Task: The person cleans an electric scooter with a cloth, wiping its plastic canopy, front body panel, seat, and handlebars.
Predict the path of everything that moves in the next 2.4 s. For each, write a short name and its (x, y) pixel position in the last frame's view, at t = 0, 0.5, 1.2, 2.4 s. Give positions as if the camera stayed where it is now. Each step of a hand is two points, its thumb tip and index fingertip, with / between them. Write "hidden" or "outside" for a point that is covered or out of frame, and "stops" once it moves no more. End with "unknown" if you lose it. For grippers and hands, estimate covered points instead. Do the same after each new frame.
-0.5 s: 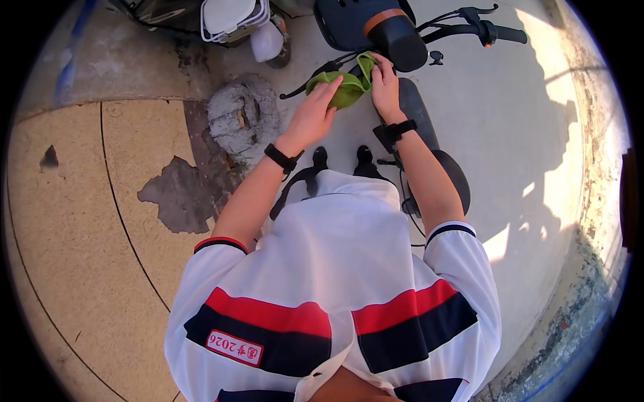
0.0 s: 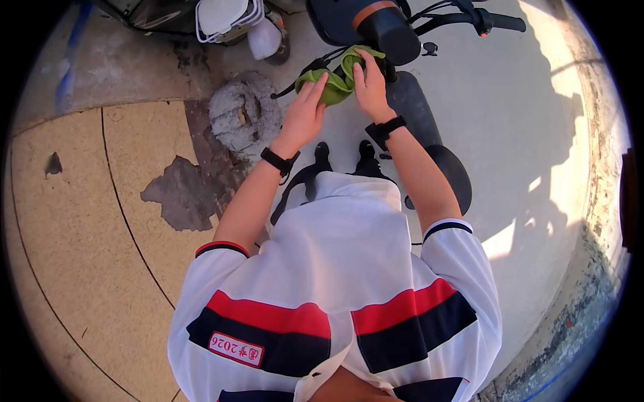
right hand: (353, 66)/(357, 51) (373, 85)/(375, 75) (367, 64)/(367, 48) (367, 48)/(362, 43)

